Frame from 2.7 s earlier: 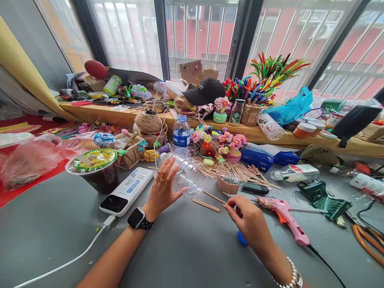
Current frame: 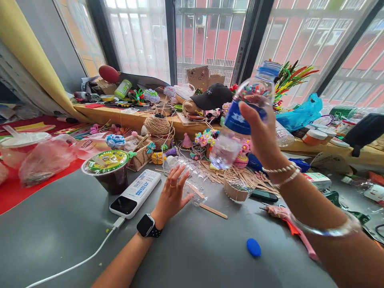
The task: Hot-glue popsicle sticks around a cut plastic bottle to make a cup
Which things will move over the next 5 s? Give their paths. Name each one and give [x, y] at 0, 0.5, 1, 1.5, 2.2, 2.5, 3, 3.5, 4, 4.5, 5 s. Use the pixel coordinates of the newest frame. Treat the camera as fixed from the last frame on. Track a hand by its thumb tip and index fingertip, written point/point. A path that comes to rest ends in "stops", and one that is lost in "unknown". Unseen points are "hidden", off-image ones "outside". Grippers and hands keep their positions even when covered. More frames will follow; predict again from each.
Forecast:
water bottle with blue label: [243, 118] [266, 207] [253, 219] [258, 221] [261, 234] [260, 235] [259, 233] [253, 231] [246, 228] [245, 225] [244, 224]
cut clear plastic bottle: [190, 181] [190, 180] [190, 179] [196, 183] stops
left hand: [192, 190]/[190, 172] [193, 191]/[190, 173] [195, 195]/[193, 175] [198, 212]/[198, 179] [199, 210]/[198, 179] [199, 208]/[198, 178] [195, 198]/[201, 178] unknown
right hand: [242, 108]/[246, 95] [250, 201]/[254, 171] [236, 215]/[237, 185] [241, 216]/[242, 186] [240, 227]/[236, 196] [236, 228]/[232, 196] [235, 225]/[232, 194] [230, 222]/[227, 200] [224, 219]/[223, 200] [222, 216]/[223, 200] [221, 215]/[222, 200]

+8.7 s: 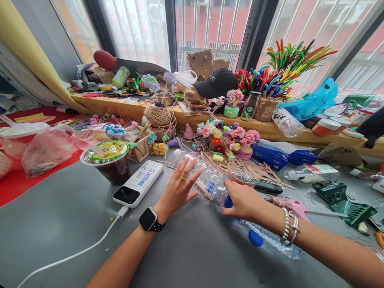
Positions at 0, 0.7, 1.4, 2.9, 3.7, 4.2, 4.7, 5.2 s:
water bottle with blue label: [248, 215] [247, 215] [247, 215] [246, 214] [246, 213] [246, 213] [259, 220] [274, 210]
right hand: [225, 208]/[225, 192] [224, 206]/[226, 192] [224, 208]/[225, 193] [224, 206]/[224, 190] [223, 206]/[223, 191] [223, 206]/[224, 189] [236, 212]/[233, 186] [254, 202]/[256, 174]

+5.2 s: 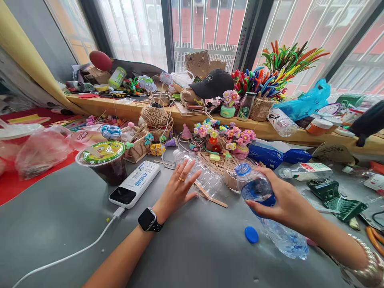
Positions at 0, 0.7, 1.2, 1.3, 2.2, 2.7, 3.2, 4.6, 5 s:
water bottle with blue label: [269, 208] [266, 182] [262, 183] [262, 183] [262, 183] [262, 183] [262, 183] [263, 179] [263, 179]
blue bottle cap: [251, 234] [251, 234] [251, 234] [251, 234] [252, 233] [253, 234] [257, 233] [289, 154] [288, 152]
left hand: [197, 191]/[201, 172] [197, 190]/[201, 172] [197, 190]/[202, 171] [197, 191]/[202, 172] [196, 191]/[201, 173] [197, 194]/[200, 172] [202, 205]/[202, 173] [281, 199]/[265, 154] [276, 196]/[263, 155]
right hand: [248, 200]/[251, 173] [257, 179]/[278, 160] [261, 192]/[283, 164] [272, 197]/[293, 172] [255, 239]/[249, 228] [256, 240]/[251, 231] [260, 238]/[255, 230] [288, 159]/[280, 149] [280, 156]/[272, 147]

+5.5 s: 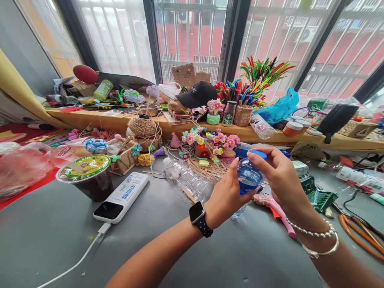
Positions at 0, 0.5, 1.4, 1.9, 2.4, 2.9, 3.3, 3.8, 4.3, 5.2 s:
water bottle with blue label: [247, 181] [248, 182] [249, 183] [251, 183] [249, 183] [250, 184] [246, 200] [138, 163] [152, 137] [168, 136]
blue bottle cap: [257, 154] [257, 157] [258, 157] [262, 158] [258, 158] [260, 161] [256, 165] [130, 125] [149, 109] [167, 119]
left hand: [256, 193]/[242, 158] [257, 193]/[241, 159] [258, 196]/[241, 161] [261, 196]/[244, 162] [258, 195]/[240, 162] [259, 197]/[241, 163] [257, 220]/[237, 169] [149, 164]/[124, 142] [160, 136]/[142, 119] [176, 140]/[159, 127]
right hand: [250, 156]/[253, 151] [246, 157]/[258, 158] [248, 162]/[263, 160] [251, 154]/[271, 162] [257, 160]/[251, 160] [257, 169]/[259, 158] [284, 177]/[284, 167] [257, 207]/[257, 200] [251, 207]/[250, 202] [223, 213]/[216, 208]

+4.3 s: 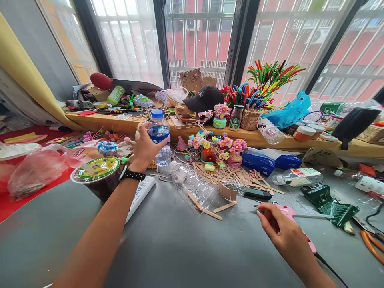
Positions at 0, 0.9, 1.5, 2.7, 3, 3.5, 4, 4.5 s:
water bottle with blue label: [160, 140] [175, 140] [176, 140] [178, 140] [177, 141] [177, 144] stops
blue bottle cap: [157, 114] [174, 123] [176, 123] stops
left hand: [167, 139]/[150, 123] [182, 144]/[166, 130] [183, 144]/[169, 132] [186, 145]/[170, 129] [184, 149]/[166, 131] [190, 180]/[194, 168] [188, 183]/[193, 170] [188, 184]/[193, 171]
right hand: [260, 217]/[258, 211] [230, 221]/[222, 215] [202, 205]/[201, 206] [204, 206]/[196, 198] [205, 207]/[197, 197] [202, 205]/[195, 194] [206, 203]/[204, 196] [204, 203]/[205, 205]

